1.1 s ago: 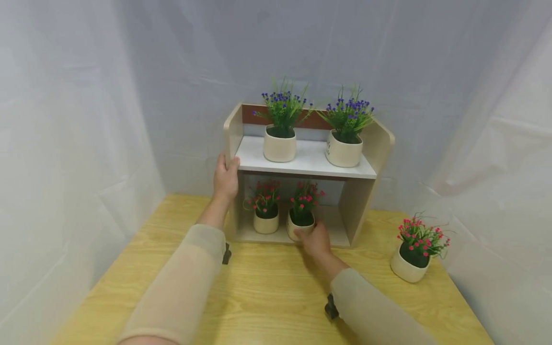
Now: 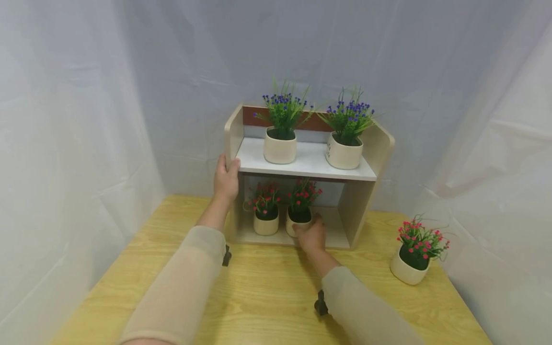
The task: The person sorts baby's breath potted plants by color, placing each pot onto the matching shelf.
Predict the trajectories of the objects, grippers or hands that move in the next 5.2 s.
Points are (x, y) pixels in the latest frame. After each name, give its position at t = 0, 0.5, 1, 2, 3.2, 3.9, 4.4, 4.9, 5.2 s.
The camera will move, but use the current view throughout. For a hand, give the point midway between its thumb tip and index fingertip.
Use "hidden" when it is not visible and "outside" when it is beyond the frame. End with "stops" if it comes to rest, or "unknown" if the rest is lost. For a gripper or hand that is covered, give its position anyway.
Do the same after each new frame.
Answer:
red-flowered plant in cream pot: (414, 258) (414, 258) (414, 258) (414, 258) (414, 255) (413, 254) (394, 250) (362, 245) (343, 239)
right hand: (298, 217) (312, 216) (338, 217) (429, 240) (402, 258) (400, 255) (380, 249) (353, 244) (336, 240)

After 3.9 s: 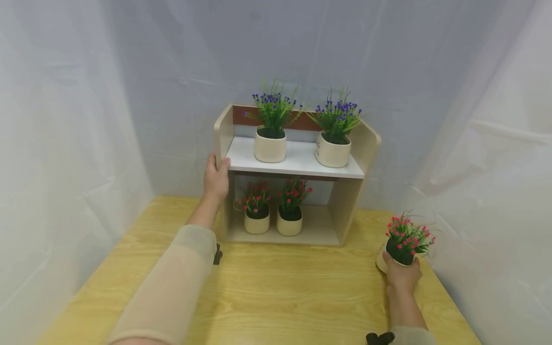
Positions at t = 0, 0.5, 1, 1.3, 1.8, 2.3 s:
red-flowered plant in cream pot: (400, 249) (381, 246) (351, 242) (333, 237) (326, 229) hidden
right hand: (388, 251) (369, 245) (343, 241) (326, 237) (317, 228) unknown

